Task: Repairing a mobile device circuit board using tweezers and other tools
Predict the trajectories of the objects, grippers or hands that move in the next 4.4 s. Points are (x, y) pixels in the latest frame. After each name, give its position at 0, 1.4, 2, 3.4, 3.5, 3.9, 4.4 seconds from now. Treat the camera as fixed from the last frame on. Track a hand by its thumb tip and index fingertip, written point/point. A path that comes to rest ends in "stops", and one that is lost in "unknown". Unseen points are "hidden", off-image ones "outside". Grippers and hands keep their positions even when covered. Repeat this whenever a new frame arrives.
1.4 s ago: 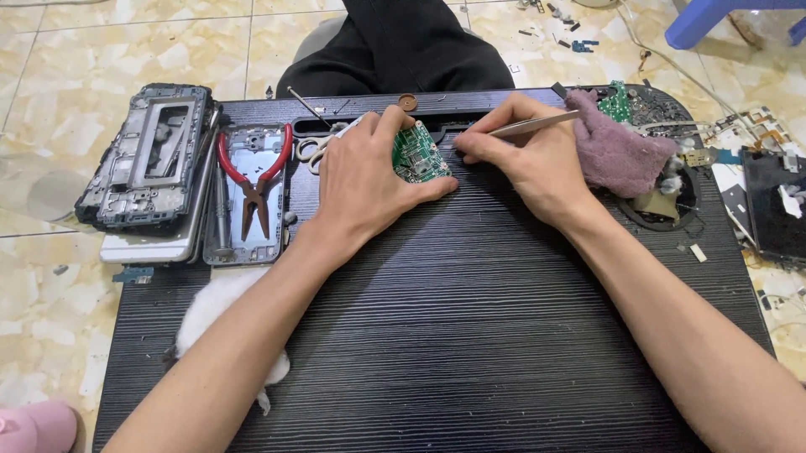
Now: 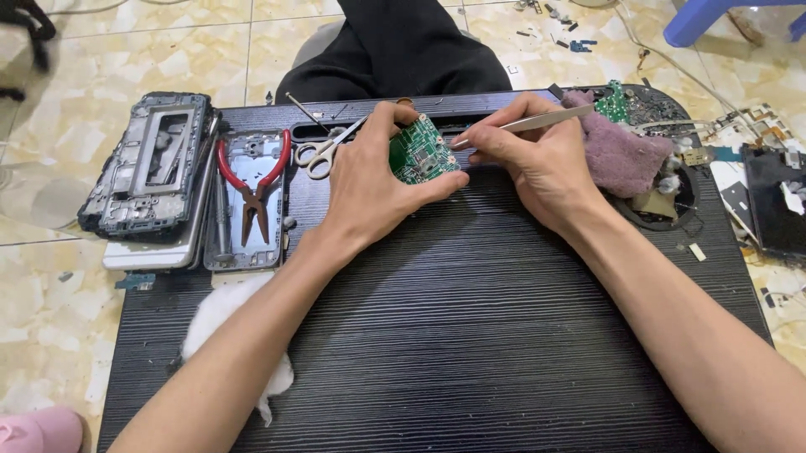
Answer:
metal tweezers: (521, 126) (514, 131) (515, 132) (508, 139) (508, 139) (507, 143) (498, 155)
right hand: (472, 128)/(488, 126) (455, 142)/(472, 134) (453, 139)/(472, 133) (445, 141)/(462, 134) (446, 140)/(463, 133) (448, 143)/(464, 137) (453, 149)/(461, 144)

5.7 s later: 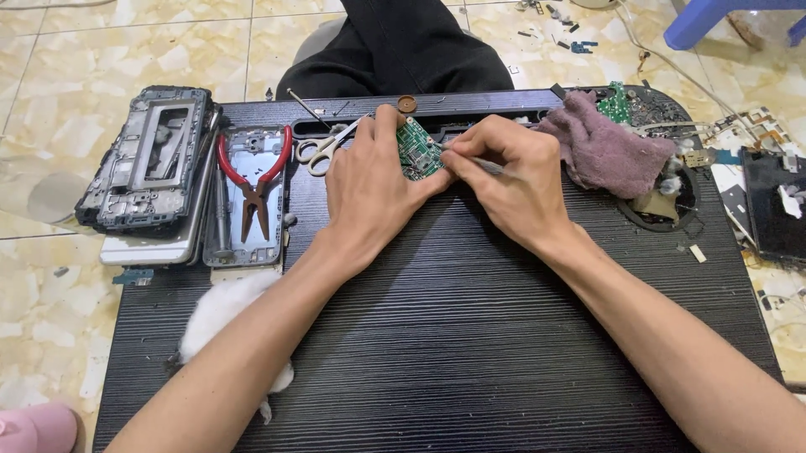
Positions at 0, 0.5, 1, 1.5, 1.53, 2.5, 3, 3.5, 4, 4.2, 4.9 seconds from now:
green circuit board: (417, 152) (420, 152) (418, 155) (423, 159) (424, 163) (423, 170) stops
metal tweezers: (484, 164) (498, 148) (485, 165) (519, 125) (522, 121) (504, 125) (512, 156) (513, 148) (510, 140) (512, 153) (511, 154)
left hand: (447, 172)/(399, 123) (457, 172)/(401, 123) (448, 176)/(402, 125) (457, 184)/(412, 130) (457, 184)/(412, 130) (457, 206)/(423, 141) (457, 200)/(421, 145) (458, 208)/(425, 149) stops
right hand: (448, 153)/(452, 156) (452, 151)/(459, 141) (445, 157)/(451, 158) (463, 131)/(478, 132) (464, 130)/(480, 132) (451, 153)/(468, 148) (454, 180)/(468, 165) (451, 176)/(467, 163) (455, 171)/(468, 160) (456, 182)/(470, 166) (456, 185)/(470, 169)

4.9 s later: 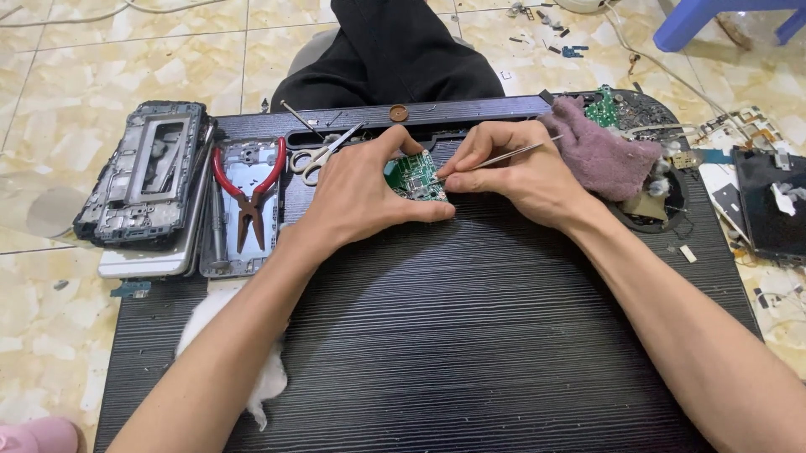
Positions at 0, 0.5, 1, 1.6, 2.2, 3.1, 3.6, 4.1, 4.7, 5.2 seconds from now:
metal tweezers: (499, 159) (500, 156) (500, 154) (497, 142) (498, 149) (507, 146) (509, 138) (507, 147) (494, 153) (495, 158)
left hand: (446, 212)/(414, 155) (446, 212)/(414, 155) (445, 212)/(415, 155) (448, 214)/(417, 156) (447, 213)/(416, 155) (453, 203)/(411, 141) (457, 201)/(410, 138) (454, 208)/(405, 146) stops
right hand: (446, 190)/(459, 173) (447, 185)/(462, 171) (447, 183)/(462, 169) (442, 176)/(458, 166) (446, 180)/(462, 169) (447, 168)/(467, 152) (456, 148)/(469, 137) (454, 149)/(459, 136) (440, 172)/(449, 154) (444, 181)/(454, 163)

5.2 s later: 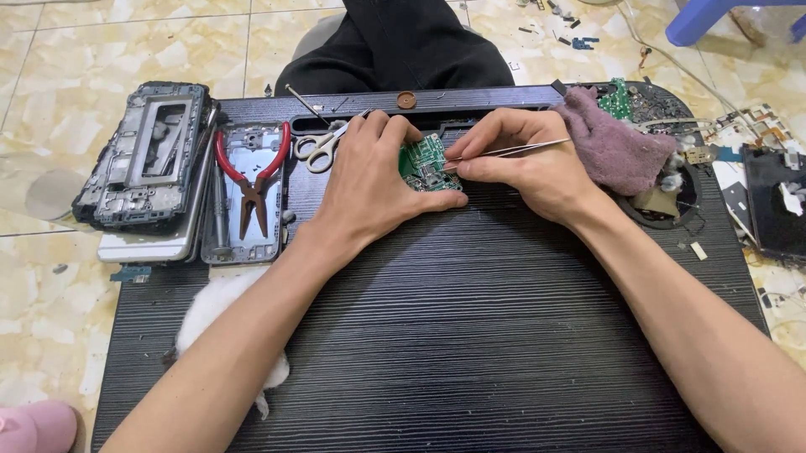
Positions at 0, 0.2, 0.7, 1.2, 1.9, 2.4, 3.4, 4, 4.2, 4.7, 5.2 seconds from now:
metal tweezers: (506, 151) (506, 151) (506, 155) (503, 157) (507, 154) (512, 146) (495, 166) (495, 162) stops
left hand: (462, 198)/(417, 142) (462, 200)/(417, 142) (465, 199)/(417, 143) (464, 202)/(416, 144) (465, 201)/(417, 144) (451, 194)/(409, 140) (448, 184)/(402, 143) stops

